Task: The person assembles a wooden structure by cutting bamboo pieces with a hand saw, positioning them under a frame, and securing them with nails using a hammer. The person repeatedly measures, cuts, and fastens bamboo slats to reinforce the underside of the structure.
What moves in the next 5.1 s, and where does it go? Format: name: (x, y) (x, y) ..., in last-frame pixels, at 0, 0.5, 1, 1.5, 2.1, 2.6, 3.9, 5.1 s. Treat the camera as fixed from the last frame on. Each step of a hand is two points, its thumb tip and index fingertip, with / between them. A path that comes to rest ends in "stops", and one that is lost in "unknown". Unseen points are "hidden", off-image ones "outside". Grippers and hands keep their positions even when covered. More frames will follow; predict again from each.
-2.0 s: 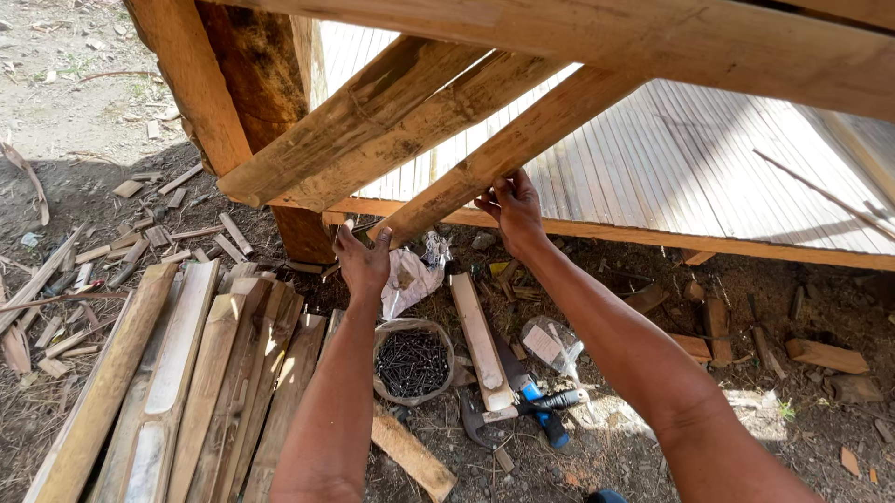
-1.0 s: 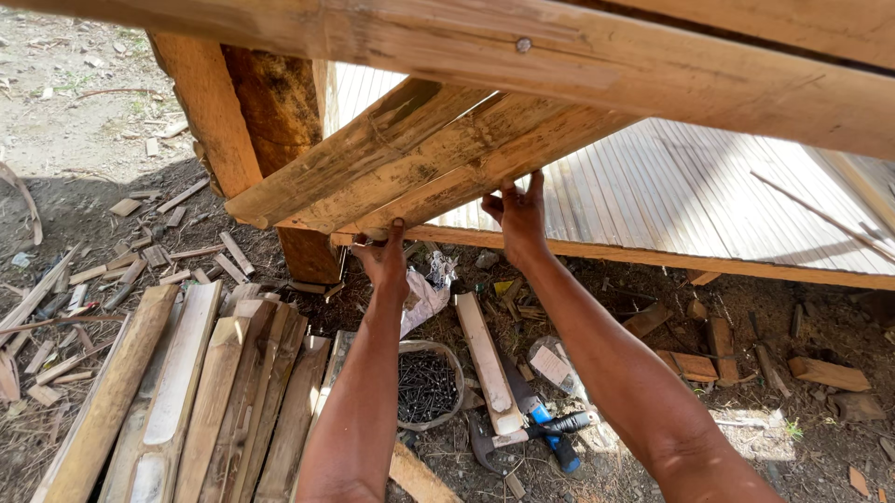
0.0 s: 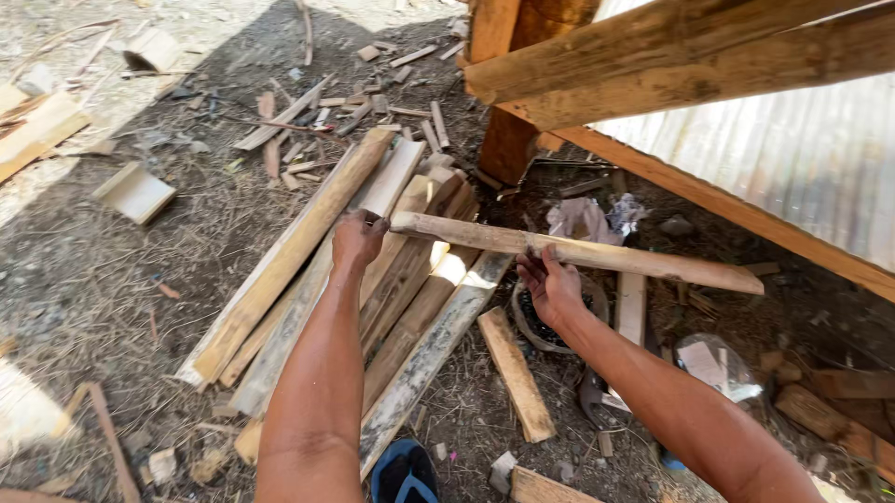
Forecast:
tan bamboo slat with pale inner face: (576, 253) (529, 227) (575, 227) stops
wide mottled bamboo slat: (366, 238) (305, 255) (393, 199) (817, 130) (766, 106) (789, 103) (851, 102) (834, 79)
left hand: (384, 221)/(376, 222) (337, 274)/(326, 256) (359, 243)/(373, 229) (583, 167)/(576, 147) (589, 129)/(562, 139) (602, 135)/(567, 135) (525, 308)/(520, 308) (779, 149)/(776, 157)
right hand: (547, 245)/(540, 249) (521, 213)/(501, 223) (460, 270)/(458, 261) (666, 189)/(669, 173) (775, 128)/(778, 123) (760, 141)/(814, 126) (668, 168)/(750, 136) (683, 206)/(682, 211)

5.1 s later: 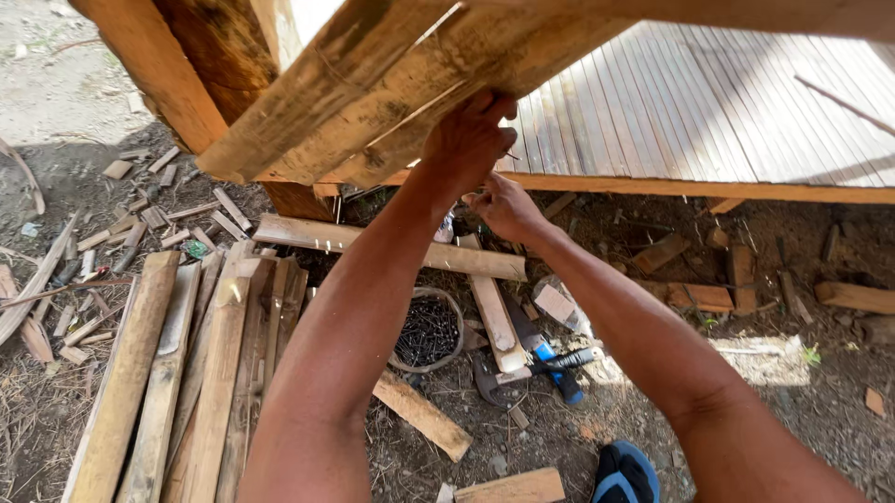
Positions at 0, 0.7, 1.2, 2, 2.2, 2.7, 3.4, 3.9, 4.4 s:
wide mottled bamboo slat: (468, 105) (411, 166) (438, 175) (407, 208) (401, 207) hidden hidden (406, 200) (441, 151)
claw hammer with black grip: (533, 370) (599, 272) (716, 165) hidden hidden hidden (705, 251) (741, 188) (785, 109)
left hand: (494, 149)/(498, 154) (473, 171)/(478, 169) (502, 150)/(506, 147) (538, 60)/(541, 55) (533, 66)/(536, 62) (572, 75)/(574, 73) (571, 59)/(571, 62) (566, 49)/(565, 56) (476, 103)/(490, 101)
right hand: (475, 210)/(478, 213) (586, 280)/(578, 270) (645, 183)/(645, 135) (718, 186)/(721, 200) (736, 144)/(737, 156) (802, 131)/(801, 144) (817, 128)/(814, 142) (766, 99)/(773, 110) (743, 122)/(747, 124)

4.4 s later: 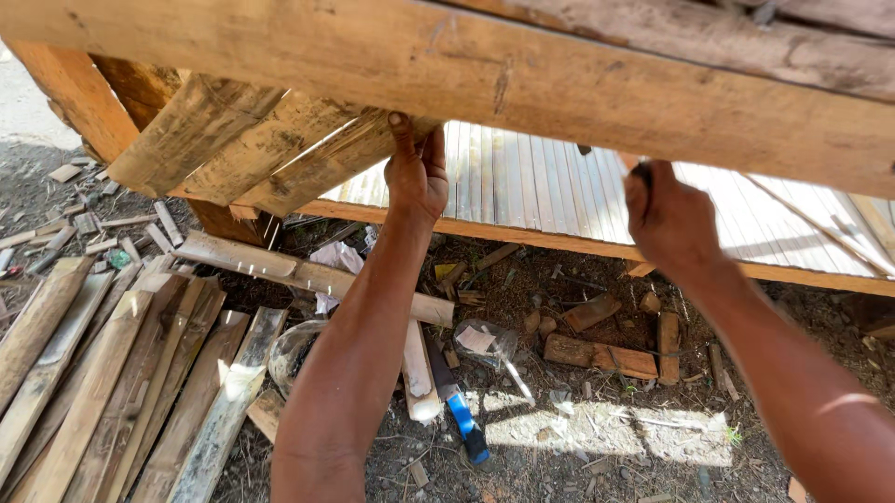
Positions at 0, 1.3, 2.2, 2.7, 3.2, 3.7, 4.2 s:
wide mottled bamboo slat: (329, 165) (296, 183) (283, 201) (284, 194) (316, 183) (441, 131) (441, 131)
claw hammer with black grip: (636, 168) hidden hidden hidden hidden (510, 329) (463, 327)
left hand: (390, 125)/(413, 127) (392, 122)/(422, 116) (390, 126)/(416, 121) (392, 126)/(413, 125) (406, 145)/(424, 155) (361, 378)/(359, 379) (352, 351)/(344, 341)
right hand: (635, 180)/(646, 183) (706, 212)/(726, 201) (710, 205)/(723, 201) (692, 209)/(701, 211) (637, 211)/(636, 212) (514, 342)/(528, 351) (461, 333)/(481, 352)

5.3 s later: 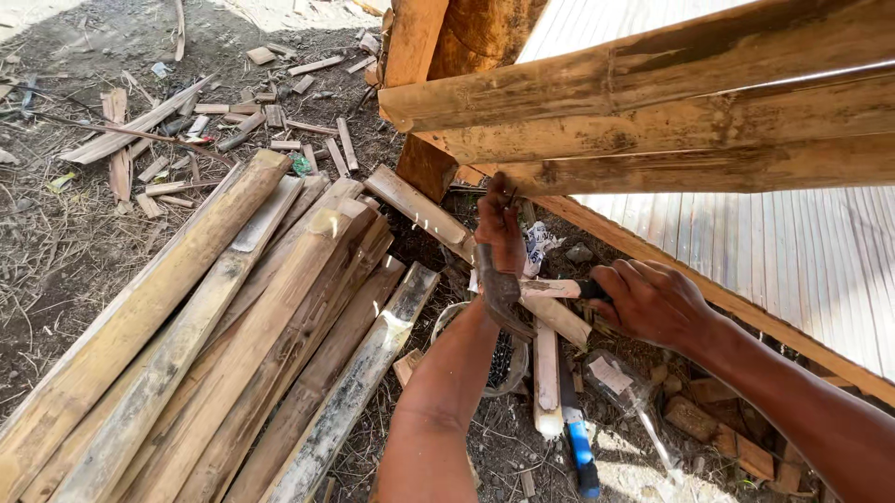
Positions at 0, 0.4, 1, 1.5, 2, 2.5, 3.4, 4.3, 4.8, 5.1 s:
tan bamboo slat with pale inner face: (461, 242) (461, 242) (461, 242) (461, 242) (461, 242) (461, 242) (506, 246) (516, 274) (463, 323) (424, 310)
claw hammer with black grip: (576, 289) (564, 318) (559, 323) (582, 228) (556, 365) (556, 315) (549, 449) stops
left hand: (507, 205)/(507, 196) (503, 213)/(512, 204) (482, 224)/(496, 181) (460, 212)/(480, 173) (397, 234)/(411, 213) (393, 262)/(402, 254) (441, 378)/(432, 370) (463, 348)/(462, 338) (491, 374)/(519, 328) (443, 361)/(453, 298)
right hand: (597, 300)/(604, 272) (579, 308)/(591, 280) (581, 304)/(595, 288) (597, 260)/(619, 252) (560, 273)/(578, 258) (568, 325)/(584, 317) (583, 349)/(589, 324) (617, 333)/(615, 326) (611, 343)/(621, 344) (635, 309)/(629, 325)

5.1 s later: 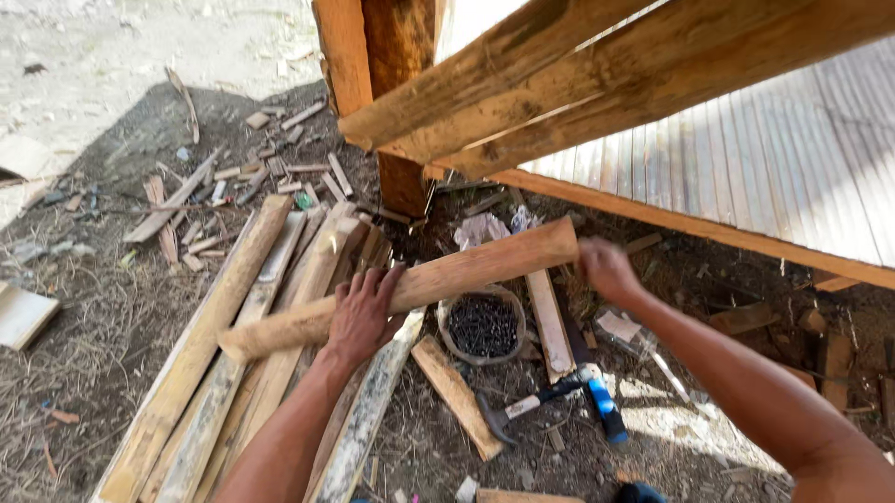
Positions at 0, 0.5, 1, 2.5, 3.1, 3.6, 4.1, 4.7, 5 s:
tan bamboo slat with pale inner face: (403, 289) (367, 96) (392, 39) (397, 49) (369, 184) (389, 218) (386, 101) (407, 43) (383, 44)
hand saw with blue handle: (593, 380) (583, 366) (586, 360) (589, 328) (586, 340) (579, 351) stops
left hand: (404, 318)/(399, 262) (398, 124)/(377, 59) (427, 51)/outside (413, 58)/(402, 36) (363, 201)/(355, 189) (364, 231)/(336, 188) (379, 147)/(345, 99) (437, 54)/outside (430, 49)/outside
right hand: (578, 243)/(580, 260) (545, 354)/(551, 352) (557, 334)/(564, 331) (589, 317)/(597, 333) (583, 317)/(589, 324) (480, 270)/(479, 250) (502, 195)/(500, 175) (564, 288)/(564, 291) (595, 318)/(596, 320)

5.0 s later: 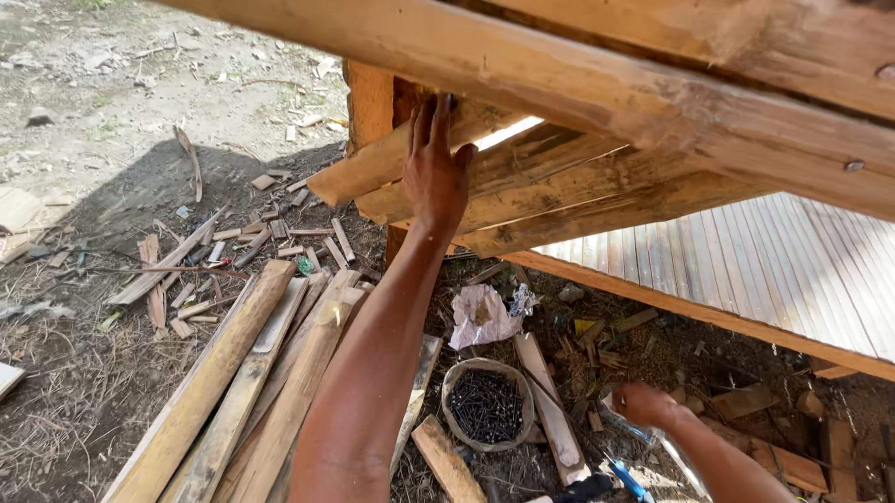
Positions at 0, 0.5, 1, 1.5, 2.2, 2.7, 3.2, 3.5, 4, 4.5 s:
tan bamboo slat with pale inner face: (427, 144) (494, 202) (298, 394) (317, 409) (390, 443) stops
darker brown bamboo slat: (350, 440) (350, 440) (350, 440) (350, 440) (339, 428) (334, 450) (294, 298) (381, 303) (420, 195) (457, 140)
left hand: (467, 144)/(442, 91) (450, 237)/(467, 214) (324, 365)/(331, 334) (298, 396)/(308, 376) (336, 459)/(335, 460) (330, 442)/(329, 422) (301, 331)/(302, 321) (343, 354)/(324, 334) (392, 245)/(381, 216) (450, 153)/(450, 129)
right hand: (615, 407)/(616, 408) (580, 412)/(582, 399) (524, 379)/(529, 377) (427, 401)/(433, 394) (428, 437)/(428, 430) (427, 440)/(427, 434) (382, 434)/(395, 350) (455, 336)/(431, 281) (486, 316)/(481, 283) (575, 338)/(583, 310)

